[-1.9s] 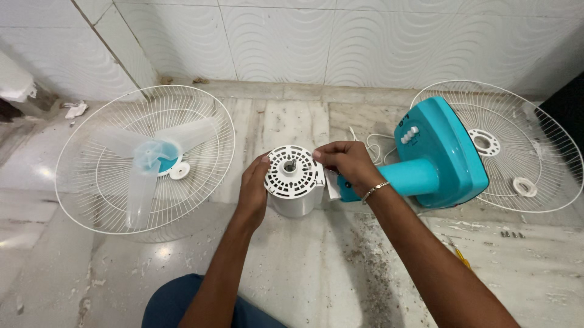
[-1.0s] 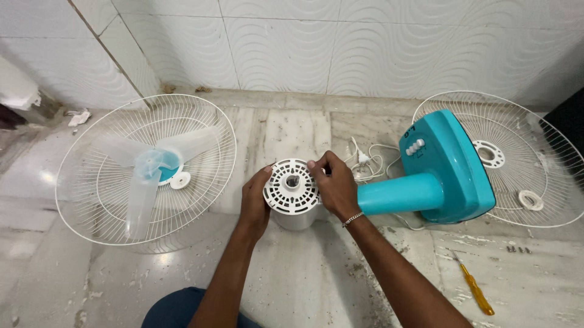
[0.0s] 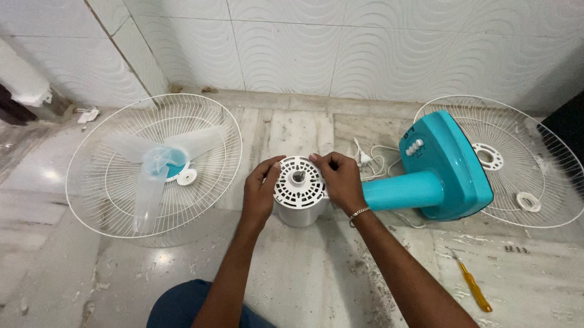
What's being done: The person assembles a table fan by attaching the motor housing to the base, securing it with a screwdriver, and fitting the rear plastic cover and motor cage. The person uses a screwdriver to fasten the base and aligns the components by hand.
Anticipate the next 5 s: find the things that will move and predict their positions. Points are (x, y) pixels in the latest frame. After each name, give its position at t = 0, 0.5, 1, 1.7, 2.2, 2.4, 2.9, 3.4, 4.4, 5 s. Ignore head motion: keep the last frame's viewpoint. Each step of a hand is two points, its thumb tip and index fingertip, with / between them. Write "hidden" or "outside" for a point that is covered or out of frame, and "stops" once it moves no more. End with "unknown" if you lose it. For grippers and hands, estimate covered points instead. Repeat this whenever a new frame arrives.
left hand: (277, 164)/(284, 159) (270, 162)/(283, 165) (274, 163)/(268, 152) (270, 167)/(285, 171) (280, 177)/(284, 167) (284, 177)/(284, 166) (295, 182)/(284, 160) (328, 203)/(305, 164) (331, 209)/(303, 169) (331, 208)/(302, 170)
right hand: (312, 157)/(317, 173) (315, 155)/(320, 166) (313, 155)/(322, 170) (310, 156)/(316, 169) (317, 158)/(317, 163) (345, 175)/(344, 166) (380, 209)/(380, 184) (340, 197)/(338, 170) (333, 204)/(327, 181) (337, 205)/(327, 180)

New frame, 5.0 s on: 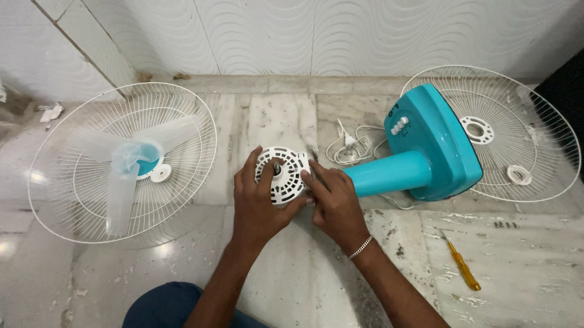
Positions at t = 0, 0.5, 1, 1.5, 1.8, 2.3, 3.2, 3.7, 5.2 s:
right hand: (317, 197)/(303, 171) (313, 194)/(304, 174) (301, 174)/(298, 168) (303, 182)/(303, 178) (303, 178)/(308, 176) (303, 179)/(301, 173) (302, 162)/(291, 158) (303, 157)/(296, 160) (304, 161)/(299, 156)

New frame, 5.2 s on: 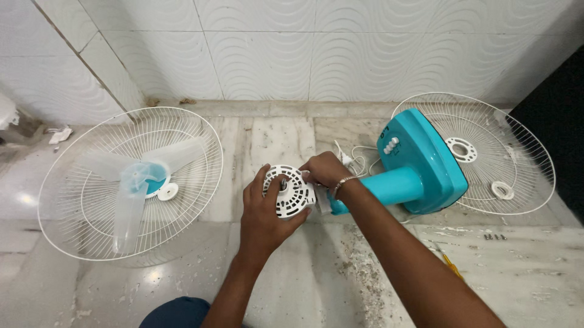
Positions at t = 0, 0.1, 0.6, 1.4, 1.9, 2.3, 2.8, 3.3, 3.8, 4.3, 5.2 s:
left hand: (307, 211)/(283, 177) (308, 210)/(283, 176) (314, 218)/(271, 165) (283, 214)/(257, 175) (262, 193)/(260, 177) (263, 196)/(263, 180) (263, 195)/(262, 179) (261, 178)/(271, 175) (266, 179)/(271, 179) (264, 180)/(271, 178) (255, 188)/(263, 180)
right hand: (306, 178)/(302, 173) (301, 176)/(295, 172) (363, 223)/(364, 196) (434, 207)/(463, 174) (362, 223)/(374, 188) (278, 204)/(315, 167) (276, 209)/(308, 165) (276, 211)/(309, 167) (277, 211)/(308, 167) (275, 214)/(309, 170) (407, 218)/(412, 197)

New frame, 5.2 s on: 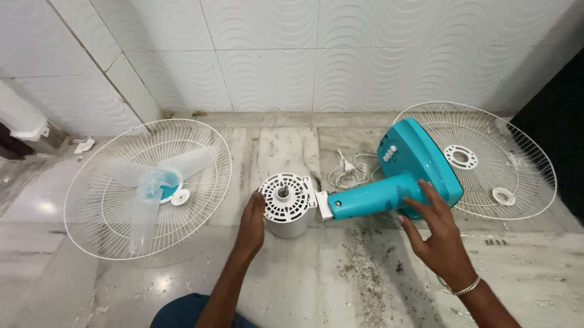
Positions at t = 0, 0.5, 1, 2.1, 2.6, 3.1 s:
left hand: (257, 192)/(266, 186) (293, 227)/(265, 189) (300, 228)/(267, 189) stops
right hand: (400, 222)/(405, 201) (438, 193)/(451, 180) (437, 196)/(451, 189) (472, 208)/(478, 194) (501, 193)/(494, 194) (428, 165)/(457, 144)

